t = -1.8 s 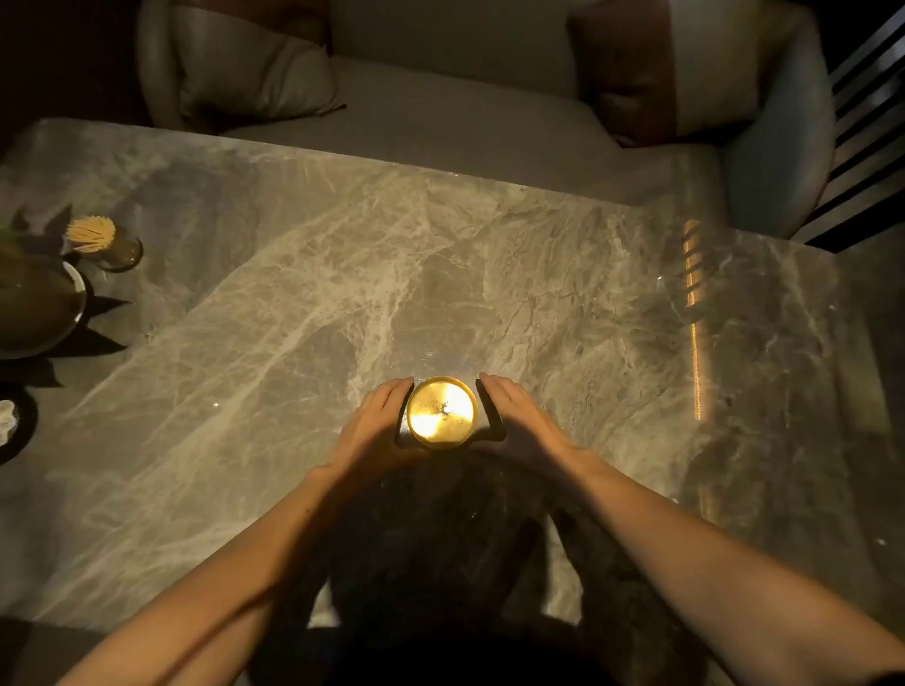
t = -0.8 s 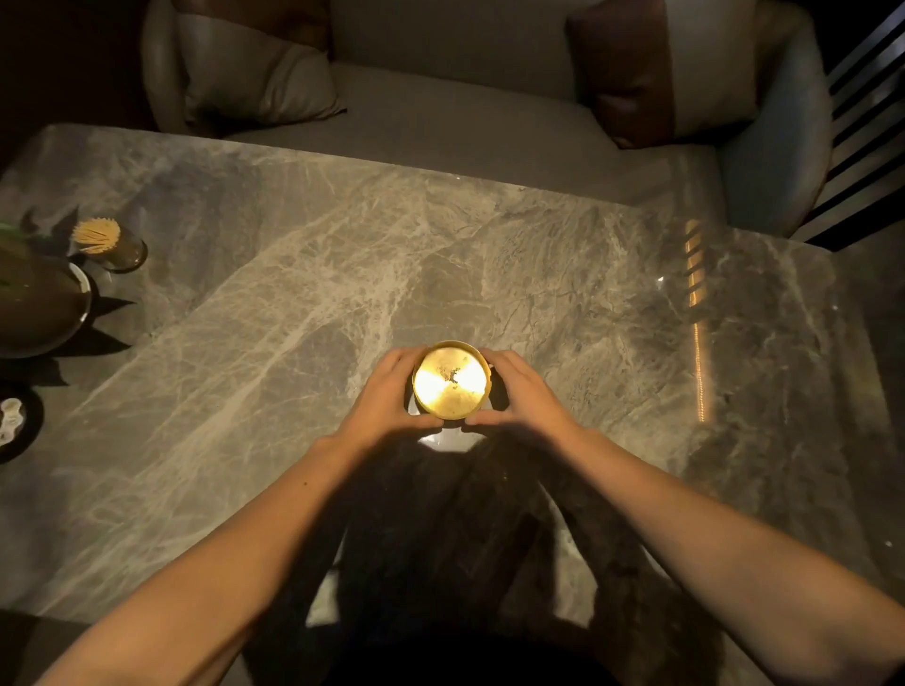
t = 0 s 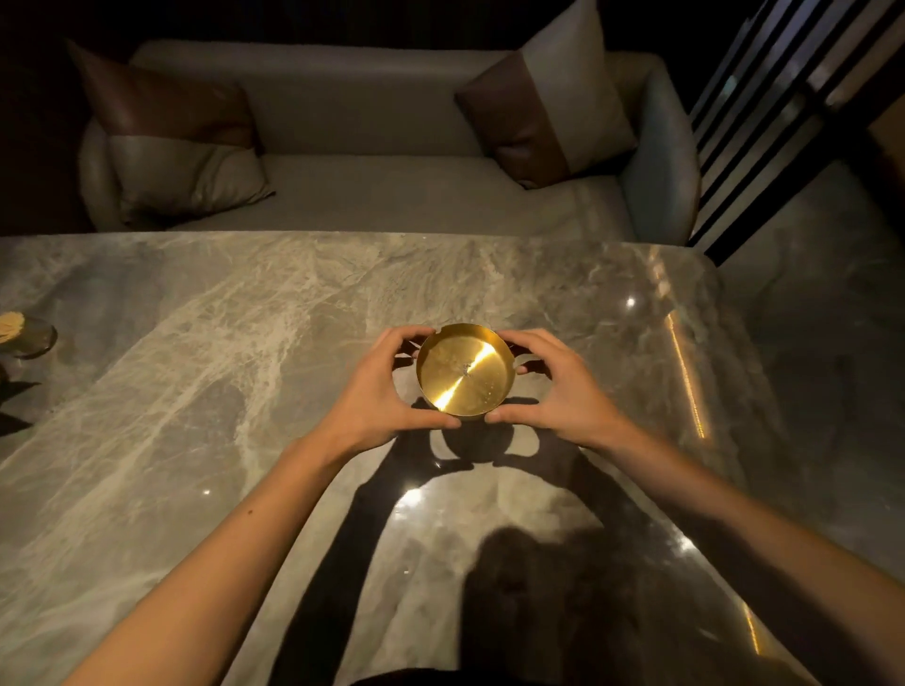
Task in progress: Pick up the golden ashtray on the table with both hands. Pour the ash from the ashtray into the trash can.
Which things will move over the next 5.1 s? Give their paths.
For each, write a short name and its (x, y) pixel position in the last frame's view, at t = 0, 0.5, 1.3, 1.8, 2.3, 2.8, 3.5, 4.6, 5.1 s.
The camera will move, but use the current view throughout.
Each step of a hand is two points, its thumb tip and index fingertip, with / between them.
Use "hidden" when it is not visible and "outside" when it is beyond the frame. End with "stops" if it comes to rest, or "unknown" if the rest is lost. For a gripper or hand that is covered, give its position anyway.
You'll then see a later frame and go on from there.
golden round ashtray: (465, 371) (656, 357) (745, 371) outside outside (903, 463) (793, 485) (707, 480) (697, 482)
left hand: (460, 426)/(437, 333) (658, 415)/(616, 318) (745, 433)/(713, 334) outside/(869, 367) outside/(891, 406) outside/(834, 445) (805, 500)/(775, 487) (709, 475)/(700, 478) (694, 473)/(686, 479)
right hand: (484, 419)/(490, 334) (675, 404)/(671, 315) (773, 425)/(775, 338) outside outside outside (817, 493)/(797, 479) (717, 475)/(711, 483) (702, 468)/(700, 488)

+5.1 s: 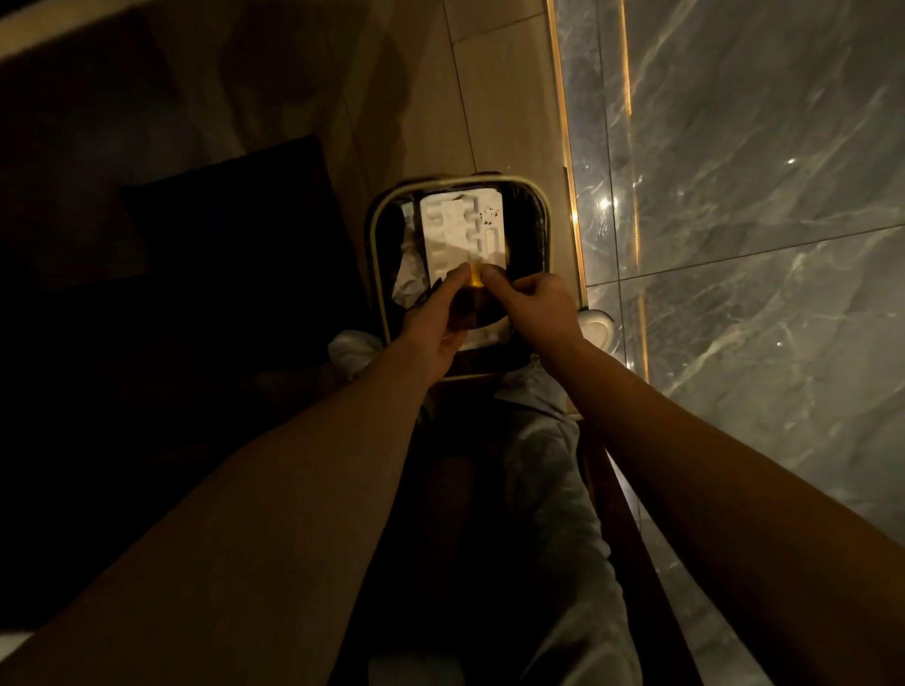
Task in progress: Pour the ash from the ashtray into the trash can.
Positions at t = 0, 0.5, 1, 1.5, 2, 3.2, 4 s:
golden round ashtray: (478, 297) (478, 292) (468, 291) (463, 291) (457, 299) (462, 292) (467, 287)
left hand: (473, 280)/(470, 285) (481, 268)/(465, 273) (464, 255)/(474, 291) (462, 254)/(473, 304) (459, 261)/(465, 309) (468, 254)/(469, 302) (471, 252)/(473, 305)
right hand: (485, 267)/(498, 299) (504, 270)/(502, 286) (497, 316)/(486, 257) (496, 330)/(467, 283) (497, 328)/(461, 289) (507, 317)/(464, 284) (495, 327)/(458, 289)

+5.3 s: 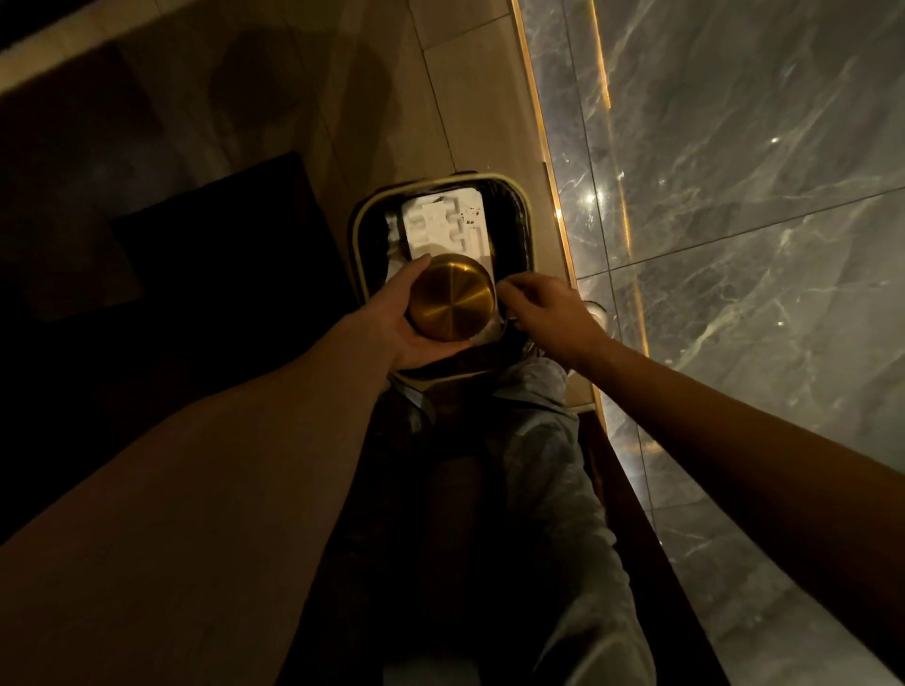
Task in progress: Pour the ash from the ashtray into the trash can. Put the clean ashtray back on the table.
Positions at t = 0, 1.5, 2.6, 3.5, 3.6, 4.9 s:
golden round ashtray: (452, 297) (480, 303) hidden hidden hidden hidden
left hand: (444, 260)/(445, 300) (518, 369)/(441, 278) unknown
right hand: (499, 284)/(495, 286) (506, 353)/(526, 275) unknown

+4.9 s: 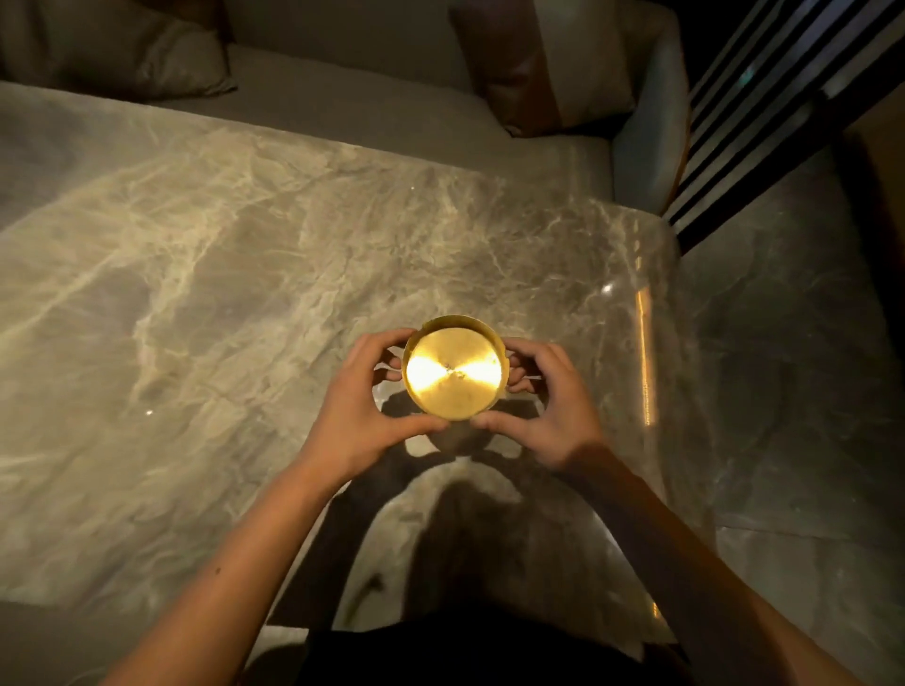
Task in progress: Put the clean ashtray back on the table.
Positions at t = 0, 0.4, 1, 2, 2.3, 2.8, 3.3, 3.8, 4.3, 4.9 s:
golden round ashtray: (455, 368) (339, 345) (298, 361) outside outside outside outside outside outside outside
left hand: (441, 423)/(412, 335) (333, 405)/(297, 311) (292, 425)/(246, 329) outside outside outside outside outside outside outside
right hand: (464, 424)/(488, 342) (359, 404)/(381, 317) (316, 418)/(333, 327) outside outside outside outside outside outside outside

